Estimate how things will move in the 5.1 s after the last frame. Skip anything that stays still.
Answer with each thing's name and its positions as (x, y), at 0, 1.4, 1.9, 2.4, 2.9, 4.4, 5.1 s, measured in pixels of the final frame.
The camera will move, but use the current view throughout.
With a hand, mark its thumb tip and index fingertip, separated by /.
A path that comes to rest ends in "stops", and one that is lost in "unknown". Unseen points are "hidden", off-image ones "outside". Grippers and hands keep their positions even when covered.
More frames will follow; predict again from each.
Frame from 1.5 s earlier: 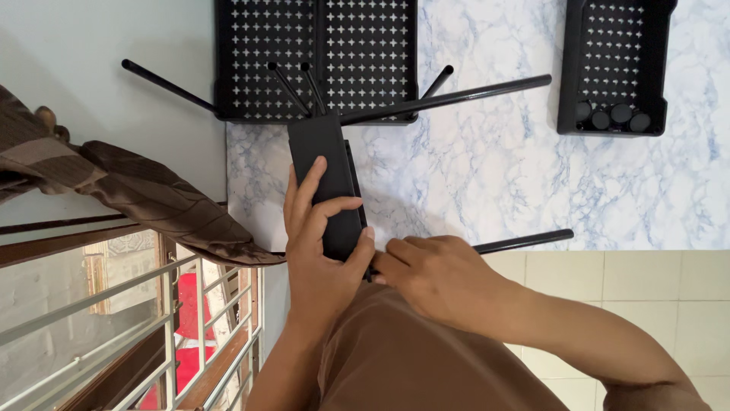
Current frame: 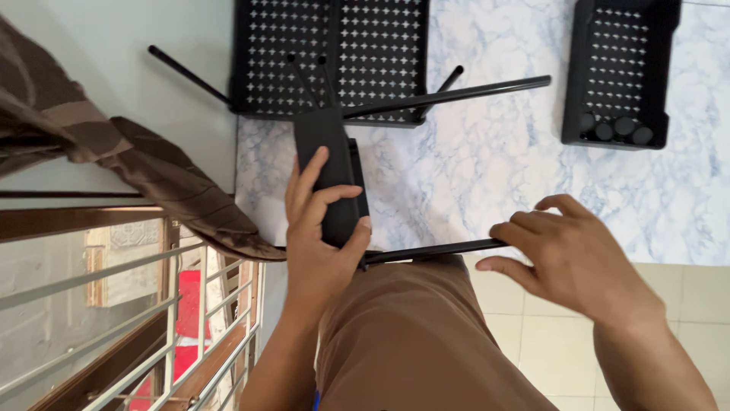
right hand: (480, 260)/(497, 235) (412, 269)/(420, 247) (410, 262)/(424, 248) (465, 248)/(491, 239) (437, 275)/(449, 244) (399, 266)/(406, 257) (475, 247)/(487, 234)

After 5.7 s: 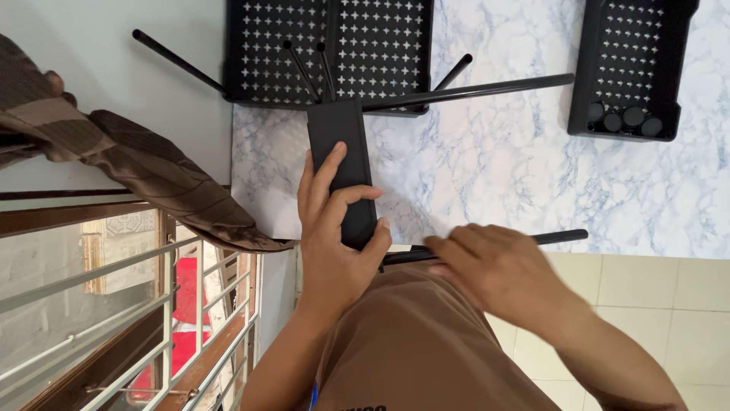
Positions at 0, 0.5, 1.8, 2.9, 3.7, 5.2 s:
right hand: (431, 272)/(433, 242) (410, 275)/(401, 255) (412, 271)/(424, 258) (472, 252)/(487, 244) (401, 266)/(412, 261) (411, 268)/(416, 243)

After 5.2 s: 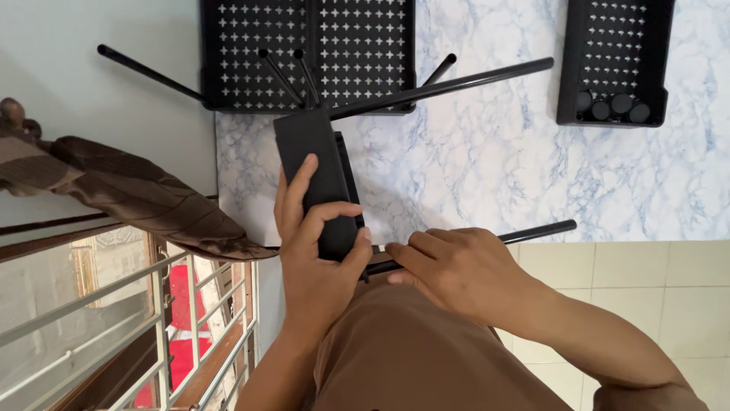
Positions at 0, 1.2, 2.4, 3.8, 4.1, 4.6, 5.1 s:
black perforated plastic basket with legs: (317, 185) (307, 189) (306, 190) (308, 193) (314, 196) (309, 193) (302, 191)
black rod: (472, 245) (459, 251) (456, 245) (465, 250) (471, 257) (460, 254) (452, 245)
left hand: (365, 236)/(359, 221) (349, 236)/(342, 226) (347, 232)/(339, 219) (355, 237)/(349, 224) (360, 242)/(355, 227) (353, 236)/(347, 222) (346, 232)/(339, 219)
right hand: (394, 279)/(399, 253) (467, 256)/(487, 243) (447, 254)/(458, 229) (380, 280)/(373, 262) (374, 288)/(381, 269) (398, 276)/(411, 258) (461, 253)/(476, 233)

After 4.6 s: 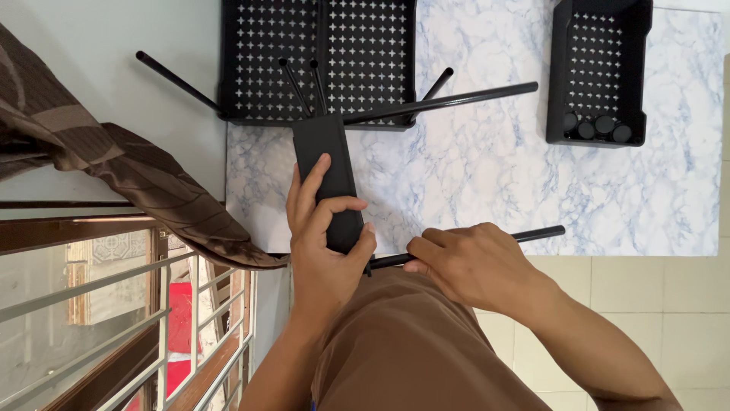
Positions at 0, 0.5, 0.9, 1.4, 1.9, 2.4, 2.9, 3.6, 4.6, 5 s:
black rod: (468, 247) (460, 237) (462, 239) (474, 240) (479, 242) (480, 233) (478, 237) (469, 236) stops
right hand: (409, 267)/(421, 252) (469, 244)/(483, 225) (478, 240)/(499, 232) (414, 274)/(414, 238) (388, 273)/(392, 254) (436, 257)/(444, 231) (434, 261)/(441, 236) (478, 244)/(485, 222) (394, 268)/(391, 239) (417, 259)/(428, 248)

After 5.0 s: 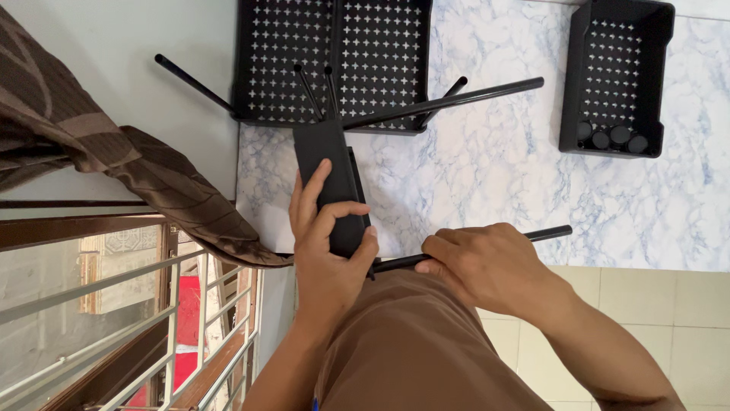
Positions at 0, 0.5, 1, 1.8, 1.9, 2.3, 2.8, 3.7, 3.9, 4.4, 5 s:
black perforated plastic basket with legs: (332, 191) (332, 190) (332, 191) (348, 187) (350, 185) (347, 187) (347, 186) (334, 204) (331, 206) (334, 270) (402, 342)
black rod: (473, 249) (466, 244) (468, 246) (484, 248) (485, 249) (480, 249) (479, 248) (464, 258) (458, 267) (466, 271) (473, 193)
left hand: (371, 233)/(366, 220) (368, 231)/(361, 217) (370, 228)/(364, 215) (384, 227)/(380, 212) (386, 227)/(382, 211) (385, 228)/(380, 215) (382, 229)/(377, 216) (392, 290)/(331, 233) (377, 247)/(353, 233) (365, 312)/(332, 296) (404, 306)/(371, 301)
right hand: (422, 267)/(433, 255) (472, 251)/(498, 235) (480, 257)/(496, 235) (396, 277)/(398, 258) (395, 277)/(399, 259) (450, 263)/(462, 241) (448, 266)/(461, 242) (488, 262)/(509, 248) (482, 276)/(505, 262) (516, 291)/(521, 270) outside

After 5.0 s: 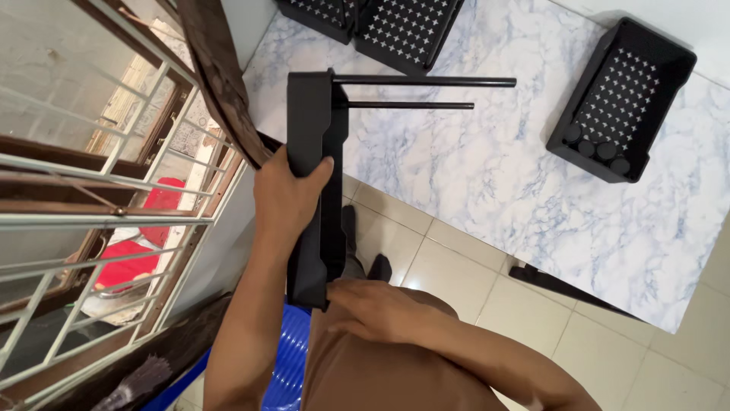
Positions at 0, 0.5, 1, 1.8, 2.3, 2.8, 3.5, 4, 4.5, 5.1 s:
black perforated plastic basket with legs: (316, 188) (330, 195) (329, 192) (299, 68) (299, 57) (293, 57) (279, 67) stops
black rod: (424, 81) (427, 80) (406, 111) (387, 62) (389, 63) (385, 62) (384, 69) stops
left hand: (331, 163)/(308, 160) (344, 158)/(327, 165) (286, 118)/(311, 108) (278, 34)/outside (278, 18)/outside (267, 32)/outside (241, 60)/(236, 31) (411, 132)/(423, 125) (529, 177)/(531, 147) (541, 164)/(549, 124)
right hand: (334, 332)/(324, 293) (347, 315)/(339, 296) (347, 195)/(334, 177) (305, 69)/(307, 48) (301, 77)/(306, 43) (301, 75)/(306, 48) (316, 80)/(314, 52) (493, 109)/(487, 102) (590, 123)/(593, 117) (561, 111)/(574, 105)

